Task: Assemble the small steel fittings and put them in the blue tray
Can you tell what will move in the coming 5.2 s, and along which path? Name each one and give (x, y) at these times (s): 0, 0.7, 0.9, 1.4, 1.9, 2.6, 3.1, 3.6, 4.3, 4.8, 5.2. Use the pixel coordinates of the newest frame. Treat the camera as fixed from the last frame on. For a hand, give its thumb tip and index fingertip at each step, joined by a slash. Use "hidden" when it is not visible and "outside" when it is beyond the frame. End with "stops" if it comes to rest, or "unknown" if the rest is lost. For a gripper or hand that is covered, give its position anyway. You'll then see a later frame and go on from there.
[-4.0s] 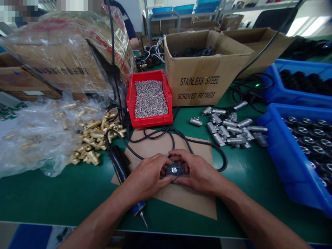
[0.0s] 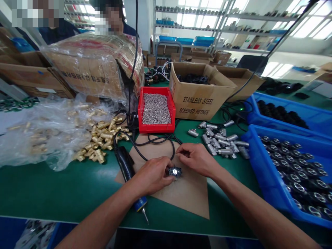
black and blue electric screwdriver: (128, 173) (128, 173) (128, 173) (128, 173) (128, 173) (128, 173) (128, 173) (128, 173) (129, 175) (123, 149) (143, 146)
left hand: (173, 178)/(173, 171) (173, 177)/(172, 171) (172, 177)/(172, 171) (173, 177)/(173, 171) (173, 177)/(173, 170) (176, 175)/(175, 172) (176, 176)/(171, 173) (174, 176)/(171, 172) (141, 161)/(126, 151) (155, 161)/(150, 142) (184, 152)/(178, 135)
right hand: (180, 155)/(177, 157) (177, 165)/(178, 169) (174, 166)/(177, 170) (169, 147)/(170, 145) (157, 112)/(156, 111) (159, 122)/(161, 123) (177, 169)/(174, 170) (173, 172)/(172, 166) (176, 181)/(173, 168) stops

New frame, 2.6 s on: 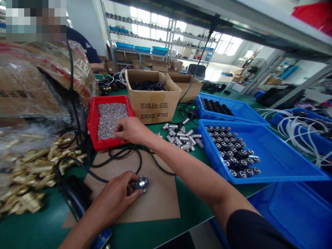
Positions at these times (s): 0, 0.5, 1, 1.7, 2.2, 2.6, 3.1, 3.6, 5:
steel fitting with black cap: (141, 184) (138, 185) (138, 182) (142, 183) (144, 183) (145, 182) (145, 182) (145, 181) (148, 181)
black and blue electric screwdriver: (83, 207) (83, 207) (83, 207) (85, 210) (49, 188) (80, 175) (63, 192) (78, 186) (79, 179)
left hand: (141, 188)/(141, 183) (141, 189)/(137, 186) (140, 189)/(137, 186) (96, 188)/(73, 181) (94, 191)/(90, 167) (133, 166)/(122, 150) (137, 170)/(124, 155) (136, 170)/(128, 158) (138, 168)/(128, 155)
right hand: (116, 135)/(118, 136) (140, 181)/(137, 183) (139, 185)/(137, 179) (142, 194)/(138, 181) (143, 194)/(138, 181) (143, 194)/(138, 180) (143, 193)/(139, 179) (143, 192)/(138, 181) (142, 194)/(138, 183)

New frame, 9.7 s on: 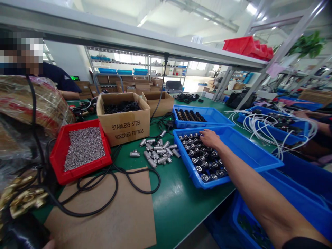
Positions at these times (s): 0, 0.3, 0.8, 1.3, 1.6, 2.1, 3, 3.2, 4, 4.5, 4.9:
small bunch of steel fittings: hidden hidden (148, 156) (137, 160) (137, 159) (130, 158) (127, 157) stops
bunch of steel tee fittings: hidden hidden hidden hidden (167, 151) (160, 153) (164, 151) (164, 155) (163, 163) (160, 163) (160, 164)
right hand: (200, 137)/(199, 135) (191, 136)/(192, 129) (151, 166)/(150, 157) (144, 166)/(139, 154) (162, 160)/(157, 154) (152, 162)/(151, 157) (166, 161)/(169, 148) (165, 162)/(167, 152) (169, 170)/(168, 155) (170, 152)/(169, 143) (166, 155)/(167, 154)

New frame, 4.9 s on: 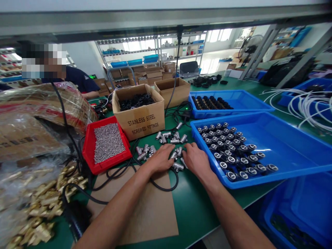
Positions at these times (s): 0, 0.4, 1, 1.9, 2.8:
cluster of steel fittings: (171, 138) (171, 138) (171, 138) (174, 138) (178, 140)
left hand: (172, 159)/(178, 147) (178, 168)/(181, 149) (182, 174)/(185, 154) (169, 149)/(168, 142) (172, 143)/(171, 135)
right hand: (185, 150)/(185, 149) (183, 152)/(181, 146) (181, 157)/(179, 153) (185, 145)/(184, 134) (185, 146)/(183, 135)

